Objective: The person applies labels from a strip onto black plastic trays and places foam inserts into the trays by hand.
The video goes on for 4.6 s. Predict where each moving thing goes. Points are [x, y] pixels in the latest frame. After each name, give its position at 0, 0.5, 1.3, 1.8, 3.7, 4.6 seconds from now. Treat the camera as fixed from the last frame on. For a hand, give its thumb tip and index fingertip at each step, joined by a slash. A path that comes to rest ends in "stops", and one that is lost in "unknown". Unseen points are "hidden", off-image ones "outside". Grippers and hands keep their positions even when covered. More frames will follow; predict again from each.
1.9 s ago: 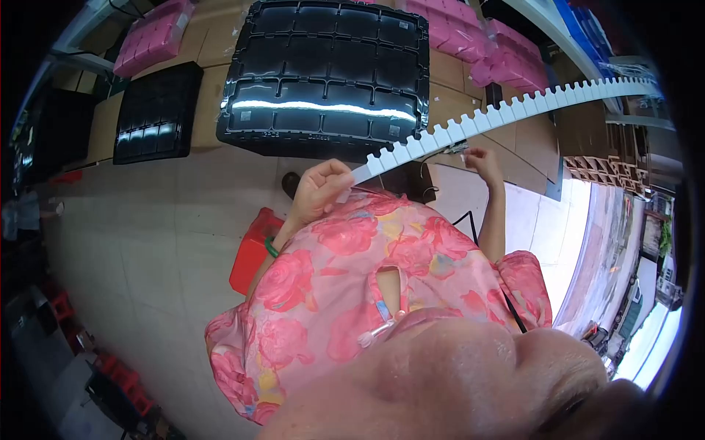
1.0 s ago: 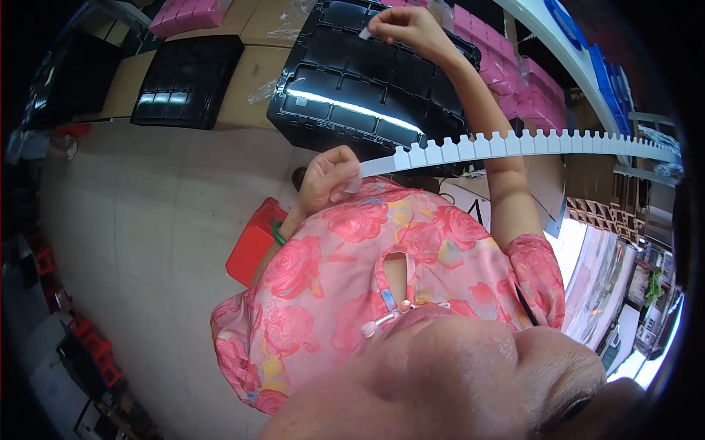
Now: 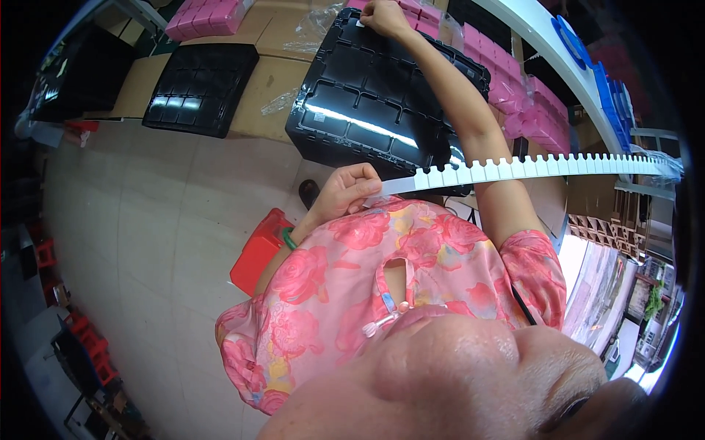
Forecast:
white notched label strip: [520, 168] [515, 166] [564, 159] stops
pink slotted foam sheet: hidden hidden [397, 13] [397, 13] [416, 19] [410, 75]
small white label: [360, 23] [345, 24] hidden hidden hidden hidden
left hand: [376, 186]/[374, 191] [372, 195]/[374, 198] [523, 162]/[539, 146] [332, 20]/[332, 15] outside [335, 77]/[341, 69]
right hand: [364, 20]/[367, 17] [410, 30]/[408, 29] [504, 207]/[503, 204] [452, 249]/[456, 250] [490, 33]/[498, 28] [480, 129]/[478, 113]

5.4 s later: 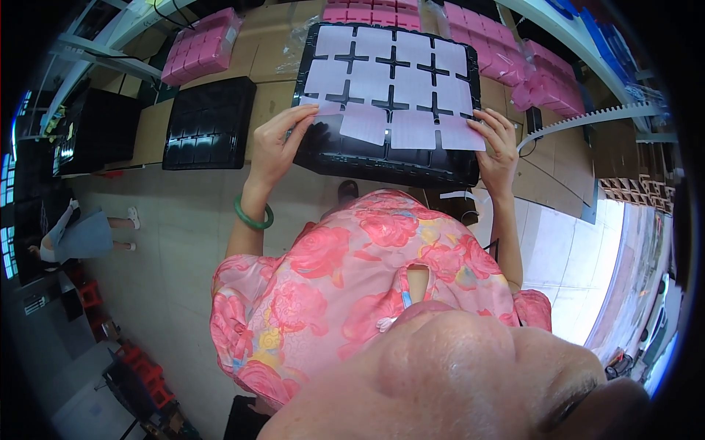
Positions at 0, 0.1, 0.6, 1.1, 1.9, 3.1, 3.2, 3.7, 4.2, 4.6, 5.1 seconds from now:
black plastic tray: [390, 104] [390, 104] [390, 104] [391, 87] [389, 96] [390, 100] [394, 98] [91, 156] [208, 126] [215, 122] [234, 120]
pink slotted foam sheet: [391, 86] [391, 88] [398, 93] [392, 84] [389, 92] [391, 93] [395, 91] [87, 150] hidden hidden hidden
left hand: [311, 120]/[314, 111] [313, 123]/[315, 114] [303, 90]/[298, 71] [342, 33]/[318, 32] [309, 114]/[270, 85] [315, 137]/[300, 104] [317, 113]/[309, 98] [63, 185]/[46, 169] [244, 133]/[243, 125] [253, 140]/[248, 134] [232, 145]/[226, 136]
right hand: [482, 142]/[472, 124] [481, 144]/[472, 126] [511, 127]/[507, 99] [452, 50]/[482, 46] [450, 135]/[485, 95] [471, 149]/[510, 106] [483, 143]/[523, 113] [499, 145]/[528, 125] [507, 163]/[537, 145] [516, 193]/[541, 178] [528, 137]/[542, 139]

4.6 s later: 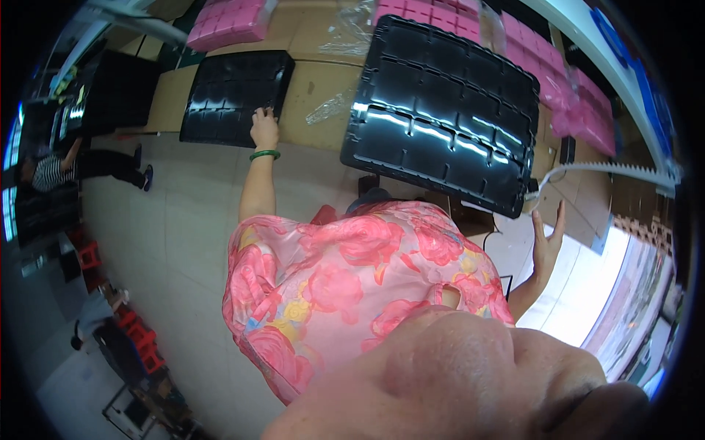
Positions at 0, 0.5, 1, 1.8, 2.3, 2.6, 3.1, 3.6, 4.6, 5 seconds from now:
white notched label strip: [595, 167] [595, 167] [575, 177] [595, 237] [599, 250] [602, 245] [601, 240] [599, 249] [598, 245] [596, 239]
black plastic tray: [236, 96] [256, 99] stops
small white label: hidden hidden hidden [490, 198] [485, 164] stops
left hand: [274, 118]/[269, 111] [256, 125]/[250, 114] [495, 223]/[500, 191] [469, 211]/[466, 211] [479, 223]/[476, 223] [482, 223]/[478, 223] [482, 224]/[479, 225] [480, 225]/[477, 225] [481, 229]/[479, 226] [477, 230]/[476, 226]
right hand: [535, 213]/[561, 202] [551, 154]/[563, 157] [524, 166]/[518, 166] [492, 190]/[492, 185] [486, 155]/[490, 151] [487, 158]/[489, 154] [484, 155]/[486, 151] [487, 154]/[488, 149] [480, 155]/[483, 150] [524, 185]/[522, 182]

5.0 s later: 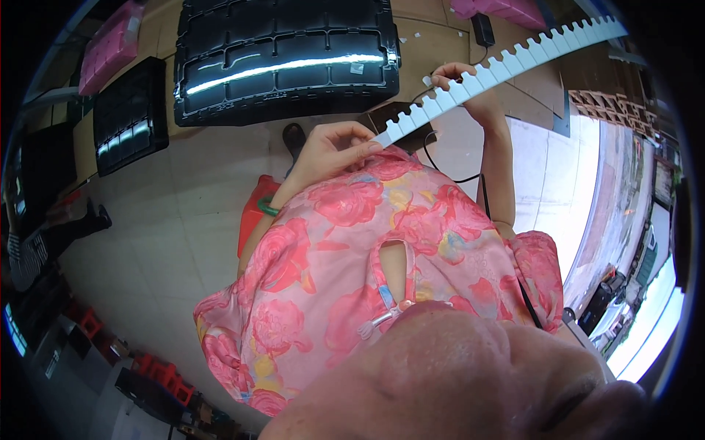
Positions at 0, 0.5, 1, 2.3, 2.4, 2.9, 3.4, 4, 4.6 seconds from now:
white notched label strip: [493, 73] [477, 70] [463, 60] [493, 77] [492, 79] [474, 49] [491, 44] [498, 48] [528, 46]
small white label: hidden hidden [329, 117] [220, 89] [209, 109] stops
small white label: hidden hidden hidden hidden hidden [342, 112] [340, 87] outside outside
left hand: [378, 149]/[377, 146] [362, 140]/[365, 140] [319, 143]/[324, 149] [343, 140]/[346, 144] [344, 141]/[346, 145] [310, 134]/[308, 137] [311, 135]/[308, 142] [328, 136]/[327, 140] [345, 129]/[343, 133]
right hand: [435, 83]/[434, 81] [436, 103]/[432, 99] [350, 109]/[347, 112] [257, 59]/[259, 53] [264, 57]/[268, 50] [442, 92]/[430, 86] [346, 72]/[341, 72] outside outside

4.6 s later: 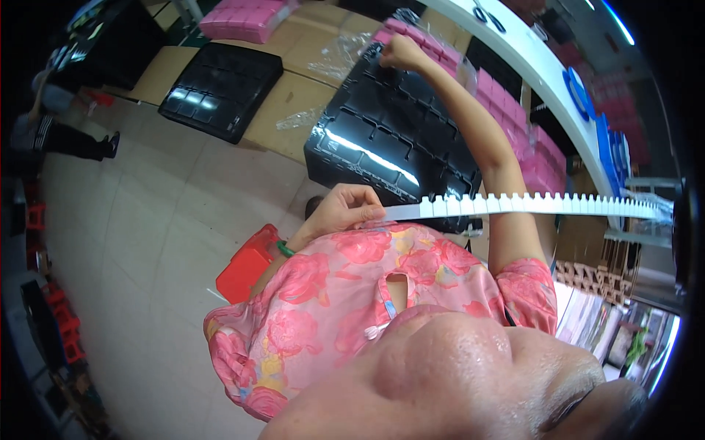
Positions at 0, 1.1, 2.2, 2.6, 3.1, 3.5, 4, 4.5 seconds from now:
white notched label strip: [523, 203] [498, 180] [494, 182] [495, 185] [497, 194] [492, 213] [475, 201] [486, 196]
small white label: [380, 57] [365, 51] [363, 50] [364, 51] [368, 53] hidden hidden hidden
small white label: hidden hidden hidden hidden hidden [396, 217] [388, 213] [436, 133]
left hand: [380, 214]/[375, 216] [370, 215]/[366, 217] [365, 210]/[362, 214] [369, 214]/[365, 218] [367, 213]/[364, 215] [365, 222]/[370, 223] [358, 218]/[361, 225] [355, 217]/[358, 224]
right hand: [378, 61]/[383, 56] [365, 48]/[373, 43] [365, 49]/[371, 48] [366, 46]/[370, 43] [372, 53]/[374, 53] [483, 198]/[481, 195] [389, 215]/[384, 209] [442, 135]/[441, 133]

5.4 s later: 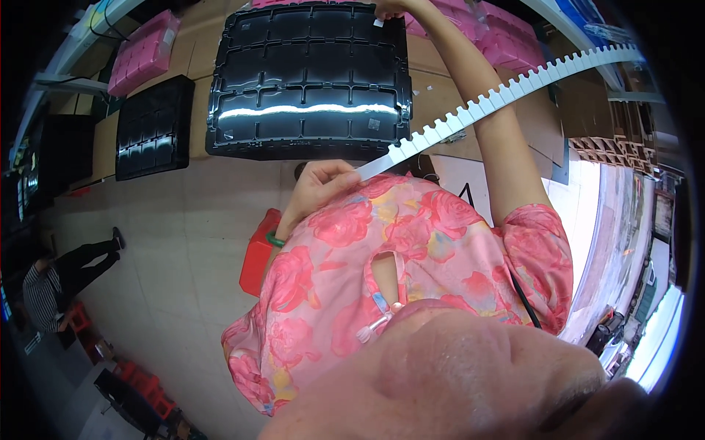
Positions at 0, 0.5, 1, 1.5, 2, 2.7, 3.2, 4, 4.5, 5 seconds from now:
white notched label strip: [496, 100] [496, 103] [468, 57] [456, 61] [489, 65] [523, 80] stops
small white label: [379, 22] [376, 22] [358, 20] [341, 18] [341, 16] hidden hidden hidden hidden hidden
left hand: [353, 177]/[359, 182] [359, 175]/[364, 178] [378, 185]/[381, 191] [375, 182]/[378, 188] [411, 164]/[408, 167] [244, 32]/[250, 22] [271, 41]/[278, 29] [265, 32]/[266, 31] [263, 17]/[262, 16] outside
right hand: [380, 18]/[387, 19] [382, 18]/[383, 17] [345, 14]/[348, 8] [343, 13]/[346, 11] [344, 12]/[345, 12] [479, 135]/[480, 139] [465, 187]/[465, 185] [477, 148]/[476, 147] [468, 168]/[468, 167] [426, 44]/[437, 37]

